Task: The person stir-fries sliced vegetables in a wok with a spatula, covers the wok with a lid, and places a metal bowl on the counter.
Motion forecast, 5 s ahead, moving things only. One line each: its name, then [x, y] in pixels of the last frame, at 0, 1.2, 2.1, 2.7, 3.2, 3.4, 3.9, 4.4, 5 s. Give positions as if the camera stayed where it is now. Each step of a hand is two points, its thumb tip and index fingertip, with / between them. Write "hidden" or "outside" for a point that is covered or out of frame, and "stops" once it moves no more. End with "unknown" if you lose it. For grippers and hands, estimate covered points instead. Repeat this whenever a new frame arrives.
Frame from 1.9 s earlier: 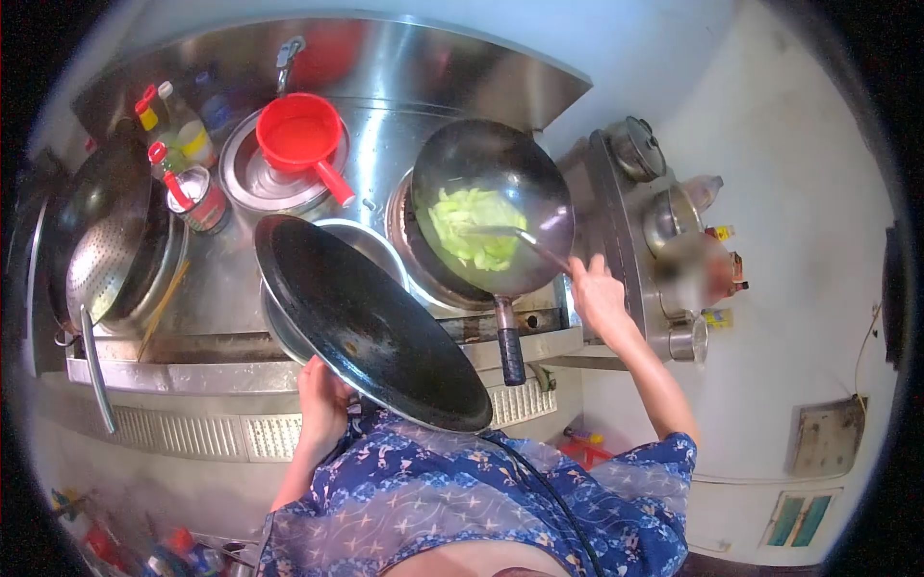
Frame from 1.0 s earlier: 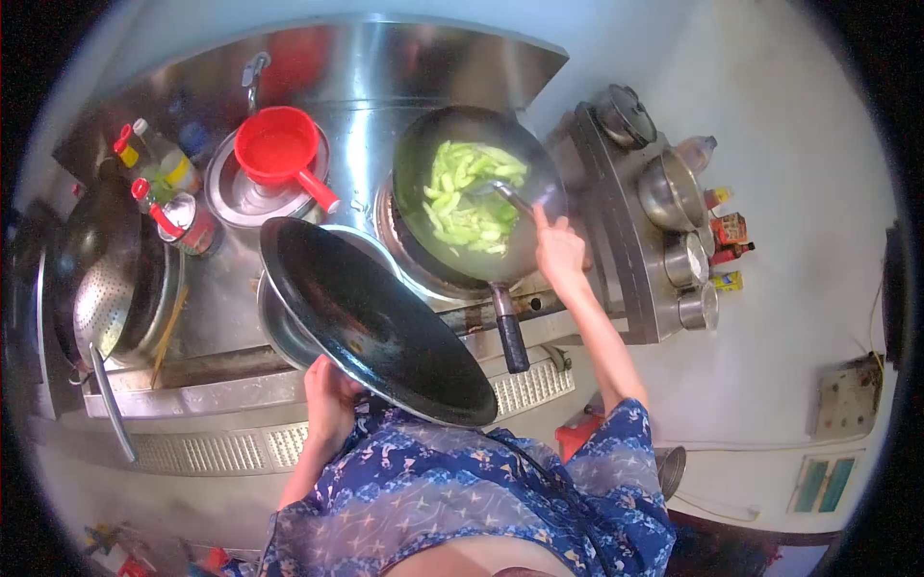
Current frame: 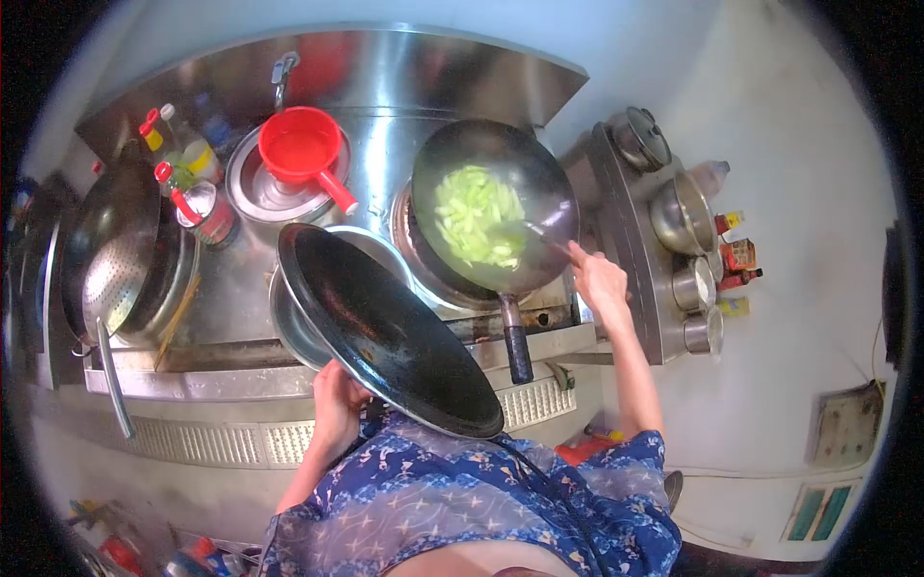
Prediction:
metal spatula with wooden handle: [550, 241] [535, 249] [530, 222] [536, 226] [543, 224] [551, 235] [557, 230] [541, 225] [553, 243]
left hand: [340, 359]/[361, 354] [369, 372]/[375, 355] [360, 376]/[363, 358] [361, 377]/[365, 358] [354, 376]/[357, 361] [359, 375]/[362, 358] [365, 377]/[367, 356] [355, 375]/[357, 359] [351, 370]/[357, 357]
right hand: [576, 270]/[573, 242] [567, 279]/[562, 252] [561, 250]/[554, 222] [567, 252]/[559, 226] [577, 260]/[570, 232] [581, 266]/[573, 242] [588, 267]/[583, 236] [573, 255]/[565, 230] [579, 264]/[573, 241]

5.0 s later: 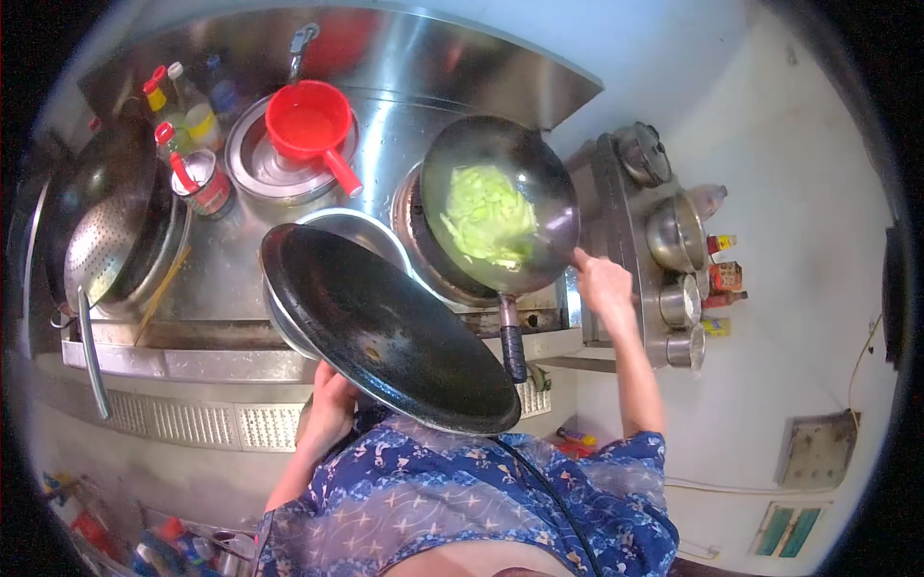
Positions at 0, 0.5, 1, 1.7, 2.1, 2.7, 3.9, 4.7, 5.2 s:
metal spatula with wooden handle: [559, 248] [536, 235] [534, 233] [495, 204] [556, 204] [542, 228] [572, 256] [546, 263] [541, 256]
right hand: [583, 271]/[579, 248] [565, 264]/[563, 242] [561, 266]/[560, 244] [525, 218]/[523, 204] [591, 210]/[600, 210] [571, 253]/[572, 234] [595, 252]/[608, 257] [588, 301]/[577, 268] [608, 347]/[614, 342]

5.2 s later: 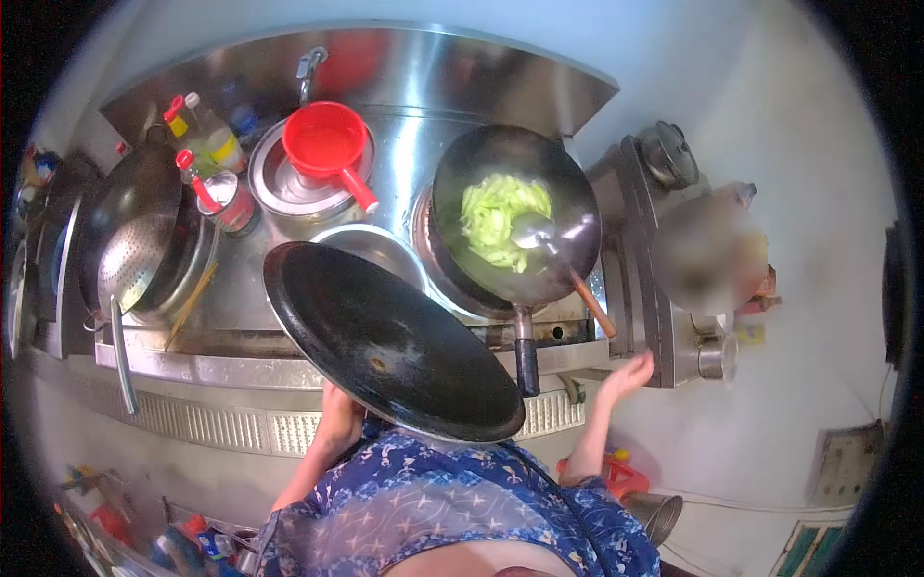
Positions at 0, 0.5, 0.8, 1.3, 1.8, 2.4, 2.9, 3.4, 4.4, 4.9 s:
black round wok lid: [391, 342] [378, 357] [374, 354] [376, 349] [381, 337] [400, 331] [395, 328] [395, 332] [398, 345] [376, 352]
metal spatula with wooden handle: [566, 268] [566, 268] [566, 268] [566, 268] [566, 268] [559, 277] [579, 247] [557, 221] [559, 271] [559, 271]
sliced green vegetables: [501, 219] [501, 219] [501, 219] [501, 219] [501, 219] [503, 214] [508, 214] [512, 201] [503, 227] [503, 227]
left hand: [358, 372]/[365, 356] [351, 388]/[357, 373] [351, 384]/[352, 370] [347, 379]/[353, 366] [349, 367]/[356, 350] [360, 357]/[370, 344] [357, 357]/[369, 341] [355, 359]/[366, 343] [368, 375]/[374, 359] [352, 383]/[354, 369]
right hand: [632, 359]/[638, 354] [533, 378]/[521, 377] [540, 376]/[527, 374] [549, 373]/[535, 370] [652, 334]/[654, 329] [598, 296]/[587, 275] [608, 260]/[605, 250] [601, 234]/[599, 225] [558, 368]/[547, 365] [535, 357]/[522, 352]

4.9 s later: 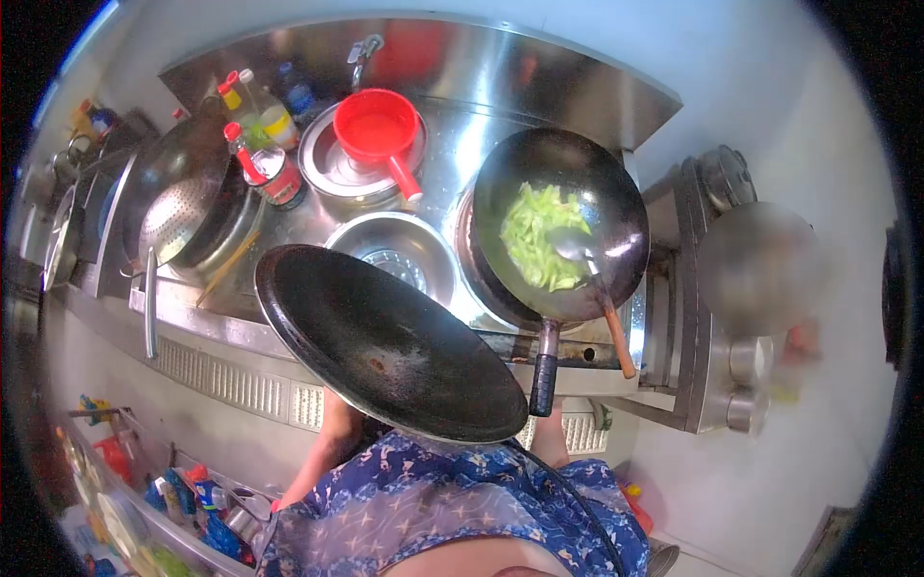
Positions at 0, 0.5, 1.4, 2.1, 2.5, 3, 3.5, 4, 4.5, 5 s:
black round wok lid: [390, 343] [391, 339] [400, 329] [404, 329] [406, 329] [409, 329] [411, 329] [418, 334] [411, 337] [407, 340]
metal spatula with wooden handle: [599, 288] [599, 288] [623, 288] [597, 251] [617, 282] [612, 247] [601, 275] [589, 276] [604, 295] [610, 306]
sliced green vegetables: [543, 237] [543, 237] [538, 233] [545, 222] [555, 231] [560, 226] [558, 228] [556, 219] stops
left hand: [359, 370]/[366, 356] [354, 364]/[368, 353] [354, 351]/[370, 339] [357, 351]/[371, 339] unknown
right hand: [563, 376]/[551, 369] [575, 392]/[562, 387] [646, 304]/[646, 291] [613, 281]/[615, 264] [645, 322]/[647, 301] [629, 289]/[633, 270] [619, 311]/[624, 290] [610, 315]/[615, 294] [626, 333]/[630, 312] [632, 346]/[635, 326]

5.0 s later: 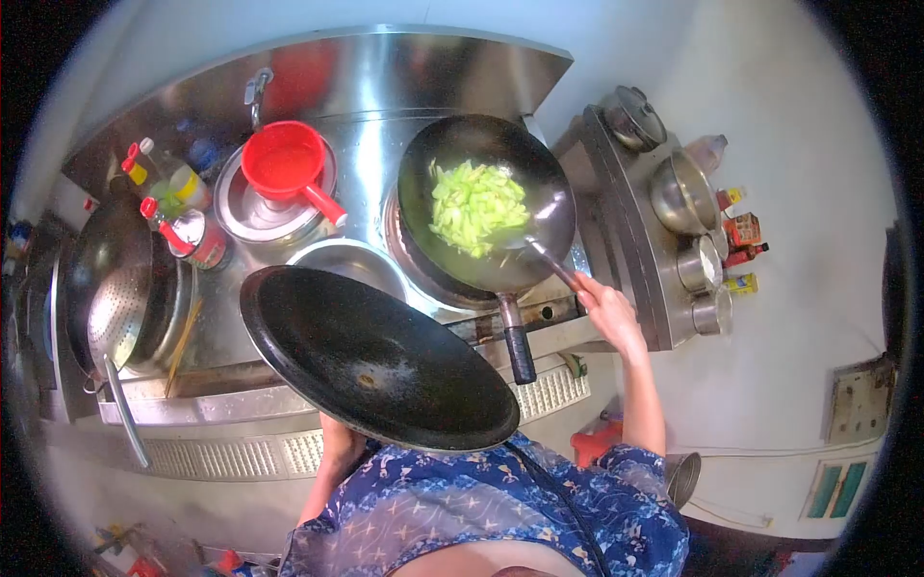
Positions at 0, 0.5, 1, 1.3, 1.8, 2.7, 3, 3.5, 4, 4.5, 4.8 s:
black round wok lid: [378, 358] [380, 351] [369, 347] [372, 347] [373, 345] [370, 349] [354, 365] [361, 355] [364, 358] [378, 343] [373, 349]
metal spatula with wooden handle: [552, 264] [551, 270] [529, 249] [529, 247] [526, 261] [534, 152] [557, 136] [535, 133] [503, 155] [584, 206] [550, 236]
sliced green vegetables: [476, 206] [476, 206] [474, 200] [472, 198] [470, 200] [488, 218] [491, 218] [486, 226] [487, 223] [491, 233] [477, 226]
left hand: [345, 391]/[350, 374] [342, 383]/[352, 367] [335, 382]/[343, 363] [337, 381]/[344, 361] [338, 380]/[346, 363] [330, 382]/[342, 364] [325, 399]/[333, 378] [335, 396]/[337, 374] [335, 395]/[344, 379] [359, 388]/[357, 369] [348, 389]/[348, 373]
right hand: [585, 293]/[581, 275] [583, 301]/[581, 282] [557, 285]/[557, 263] [555, 280]/[555, 262] [586, 264]/[560, 246] [586, 168]/[560, 145] [573, 116]/[574, 113] [558, 114]/[559, 112] [517, 141]/[525, 141] [638, 228]/[615, 207] [593, 262]/[574, 239]

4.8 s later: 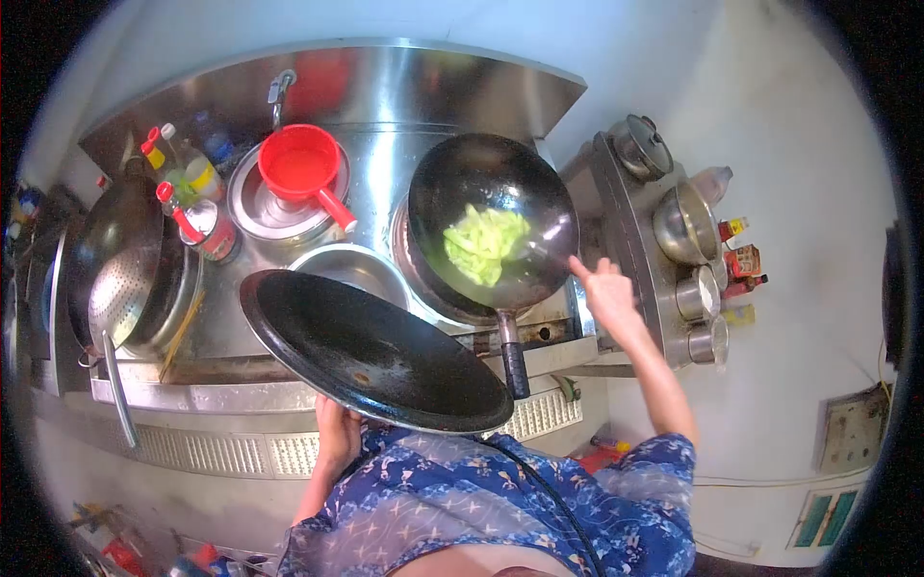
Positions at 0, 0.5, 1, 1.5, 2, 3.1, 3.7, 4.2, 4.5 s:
black round wok lid: [374, 352] [375, 357] [385, 356] [387, 354] [385, 359] [380, 356] [371, 347] [380, 287] [465, 229]
metal spatula with wooden handle: [553, 257] [533, 254] [533, 260] [538, 245] [552, 261] [559, 281] [556, 262] [555, 263] [661, 210]
sliced green vegetables: [484, 242] [477, 228] [480, 228] [485, 230] [490, 231] [503, 229] [505, 230] [515, 230] [515, 230]
left hand: [346, 389]/[347, 374] [341, 387]/[351, 382] [346, 385]/[350, 378] [358, 396]/[360, 379] [351, 389]/[359, 374] [347, 385]/[351, 365] [349, 385]/[342, 362] [338, 322]/[333, 297] [418, 266]/[410, 230]
right hand: [593, 284]/[576, 261] [569, 286]/[559, 258] [564, 302]/[557, 272] [560, 282]/[558, 254] [579, 305]/[572, 274] [589, 328]/[581, 290] [578, 309]/[574, 279] [583, 303]/[584, 273] [632, 291]/[650, 265]

